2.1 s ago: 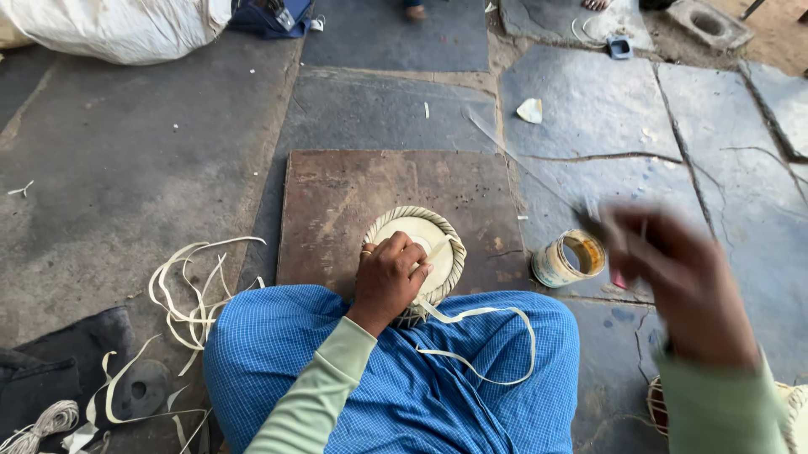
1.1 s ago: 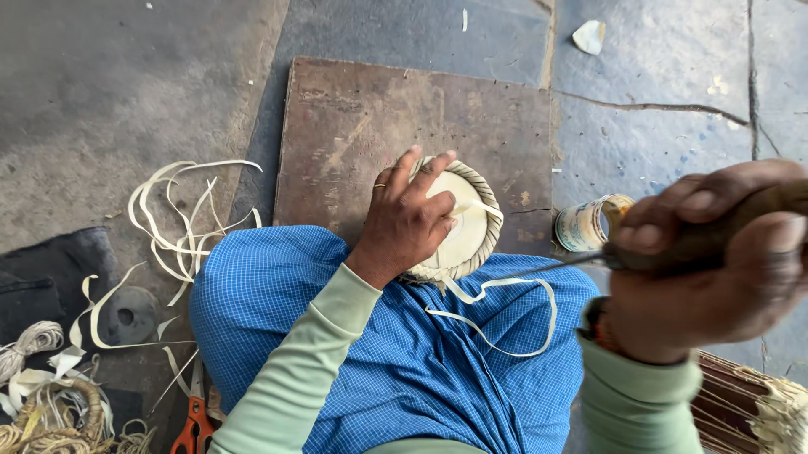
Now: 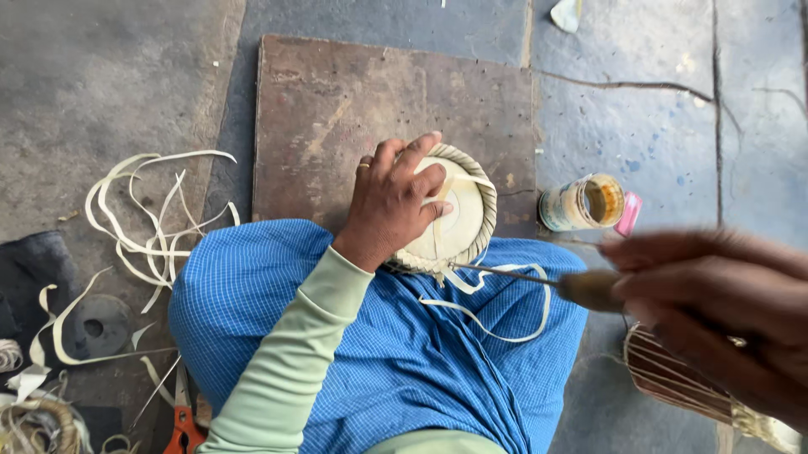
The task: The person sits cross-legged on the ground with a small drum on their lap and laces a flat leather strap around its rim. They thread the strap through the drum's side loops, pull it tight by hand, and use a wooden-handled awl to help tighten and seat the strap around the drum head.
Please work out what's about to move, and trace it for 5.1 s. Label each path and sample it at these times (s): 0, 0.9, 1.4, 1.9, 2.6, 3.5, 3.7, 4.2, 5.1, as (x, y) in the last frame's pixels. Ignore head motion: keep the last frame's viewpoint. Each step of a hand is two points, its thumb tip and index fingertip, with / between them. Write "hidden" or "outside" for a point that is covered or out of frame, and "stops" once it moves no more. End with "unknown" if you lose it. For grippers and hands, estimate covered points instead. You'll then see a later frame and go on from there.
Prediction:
wooden-handled awl: (574, 288) (573, 337) (513, 364) (479, 365) (478, 376) stops
flat cream leather lacing strap: (492, 271) (489, 256) (483, 270) (469, 293) (489, 309) (475, 286) (461, 286) (456, 269) (443, 286)
left hand: (450, 210)/(436, 187) (444, 203)/(428, 186) (442, 206)/(426, 191) (439, 206)/(425, 192) (497, 287)/(511, 277) (517, 345)/(512, 319) (508, 333)/(505, 314) (488, 310)/(467, 314) (414, 239)/(394, 241)
right hand: (631, 303)/(604, 284) (620, 389)/(597, 346) (536, 386)/(531, 355) (506, 374)/(481, 350) (544, 345)/(546, 319) (493, 335)/(482, 321) (494, 333)/(491, 320) (481, 318)/(488, 291) (700, 359)/(703, 308)

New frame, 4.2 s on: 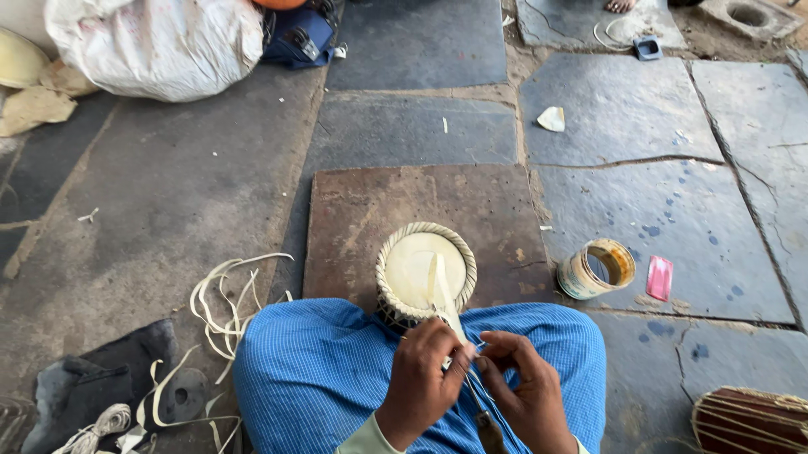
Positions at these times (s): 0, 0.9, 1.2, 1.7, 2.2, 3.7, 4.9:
flat cream leather lacing strap: (449, 315) (447, 336) (448, 345) (444, 342) (440, 340) (434, 311) (433, 312)
left hand: (469, 342)/(454, 348) (416, 295)/(401, 299) (419, 301)/(406, 306) (412, 305)/(403, 303) (417, 304)/(408, 300) (428, 308)/(417, 315) (432, 308)/(418, 310)
right hand: (486, 366)/(489, 339) (530, 304)/(502, 259) (495, 353)/(499, 346) (473, 423)/(459, 425) (472, 421)/(458, 423) (440, 310)/(438, 293) (444, 315)/(438, 302)

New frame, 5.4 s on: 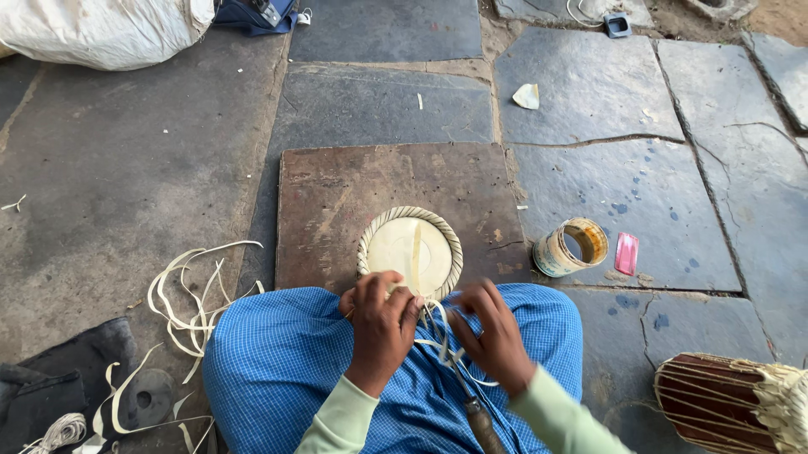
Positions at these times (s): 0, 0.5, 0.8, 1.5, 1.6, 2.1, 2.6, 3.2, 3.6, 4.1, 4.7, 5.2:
small dark drum with cream head and braided rim: (410, 257) (407, 254) (416, 264) (405, 273) (411, 274) (413, 273) (421, 277) (424, 282) (424, 281) (425, 282) (422, 273) (413, 255)
wooden-handled awl: (473, 407) (501, 414) (501, 429) outside outside outside outside outside outside outside outside hidden
flat cream leather lacing strap: (432, 315) (445, 335) (444, 339) (505, 368) (510, 380) (433, 352) (436, 360) (437, 363) (437, 362) (435, 352) (430, 348) (440, 325)
left hand: (423, 300)/(414, 296) (408, 295)/(411, 287) (414, 312)/(415, 307) (412, 338)/(407, 322) (416, 340)/(410, 320) (421, 341)/(415, 319) (425, 341)/(425, 322) (431, 348)/(428, 326) (429, 347)/(428, 327) (425, 349)/(424, 326) (423, 339)/(424, 320) (424, 317)/(425, 300)
right hand: (448, 319)/(456, 311) (506, 403)/(508, 391) (502, 453)/(491, 432) (575, 387)/(566, 405) (631, 423)/(614, 433) (437, 345)/(437, 349) (439, 346)/(454, 361) (440, 351)/(446, 361) (441, 350)/(450, 362) (437, 358)/(455, 369) (444, 345)/(444, 348) (454, 322)/(451, 342)

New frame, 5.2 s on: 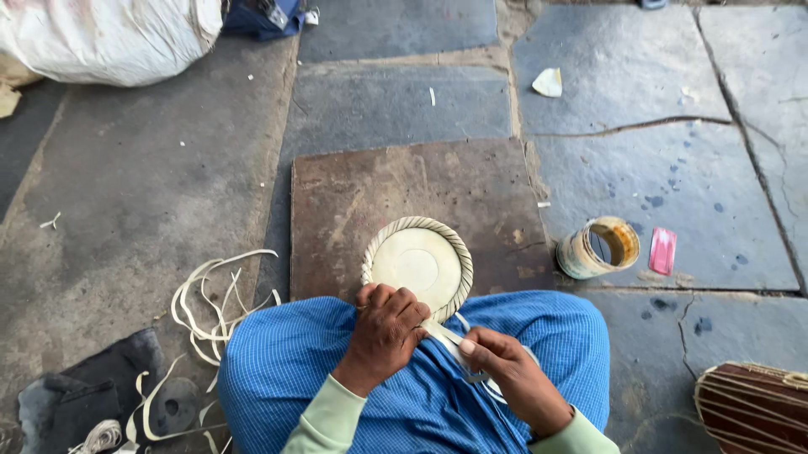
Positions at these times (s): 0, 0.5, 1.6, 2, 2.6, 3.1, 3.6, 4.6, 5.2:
small dark drum with cream head and braided rim: (418, 269) (407, 259) (397, 260) (391, 252) (384, 248) (388, 239) (382, 242) (366, 251) (362, 253)
wooden-handled awl: hidden hidden (542, 398) (485, 313) (484, 305) (679, 371) outside (443, 311) (427, 309)
flat cream leather lacing strap: (451, 339) (436, 299) (441, 256) stops
left hand: (430, 335)/(431, 317) (424, 298)/(419, 293) (412, 230)/(395, 223) (395, 226)/(397, 214) (365, 238)/(356, 227) (371, 227)/(359, 213) unknown
right hand: (462, 340)/(460, 361) (437, 307)/(436, 323) (555, 393)/(530, 385) (499, 350)/(497, 301) (493, 354)/(496, 304) (661, 388)/(673, 367) outside (457, 348)/(456, 306) (443, 351)/(439, 299)

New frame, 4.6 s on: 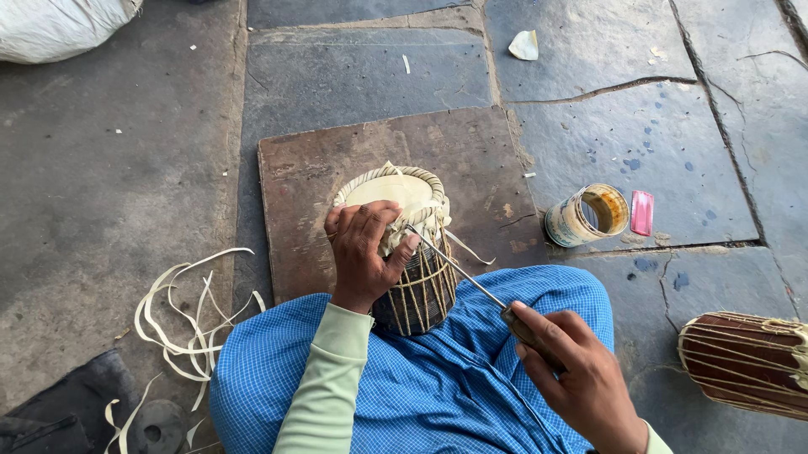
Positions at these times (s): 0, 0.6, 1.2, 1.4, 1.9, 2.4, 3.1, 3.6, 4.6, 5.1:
small dark drum with cream head and braided rim: (399, 250) (395, 252) (393, 245) (391, 242) (390, 241) (388, 240) (385, 235) (404, 242) (423, 266) (430, 268)
wooden-handled awl: (510, 315) (507, 319) (510, 292) (498, 289) (492, 290) (487, 301) (457, 305) (462, 333) (464, 344) (465, 349)
flat cream leather lacing strap: (462, 247) (462, 247) (462, 247) (462, 247) (462, 247) (462, 247) (462, 247) (462, 247) (476, 273) (459, 286)
left hand: (417, 236)/(400, 215) (424, 246)/(394, 219) (433, 243)/(386, 210) (426, 237)/(380, 208) (424, 234)/(383, 208) (425, 234)/(383, 211) (419, 221)/(380, 207) (410, 233)/(403, 231) (422, 293)/(420, 286) (420, 276)/(395, 260)
right hand: (521, 353)/(516, 305) (519, 363)/(507, 302) (524, 326)/(513, 277) (513, 316)/(503, 271) (510, 309)/(498, 266) (504, 310)/(489, 277) (466, 322)/(454, 288) (453, 346)/(451, 318) (463, 329)/(456, 324) (554, 361)/(539, 348)

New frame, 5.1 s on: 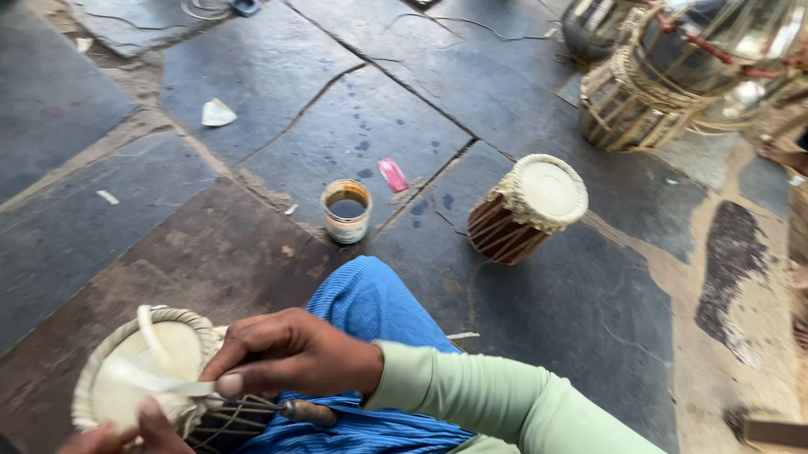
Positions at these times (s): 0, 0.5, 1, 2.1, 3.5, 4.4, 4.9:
small dark drum with cream head and braided rim: (158, 378) (158, 378) (158, 378) (150, 384) (157, 376) (180, 330) (175, 373)
wooden-handled awl: (290, 409) (290, 409) (290, 409) (290, 409) (281, 409) (332, 394) (379, 443)
flat cream leather lacing strap: (170, 385) (226, 444) (217, 443) (196, 338) (114, 385) (169, 237) (129, 362)
left hand: (151, 400)/(118, 406) outside/(173, 441) (227, 450)/(238, 412) (226, 393)/(217, 389) (193, 381)/(185, 385) (174, 298)/(175, 301) (217, 382)/(199, 379)
right hand: (237, 395)/(224, 393) (267, 437)/(264, 435) (270, 435)/(272, 438) (284, 396)/(277, 398) (295, 428)/(283, 404) (364, 412)/(345, 387) (258, 387)/(250, 368)

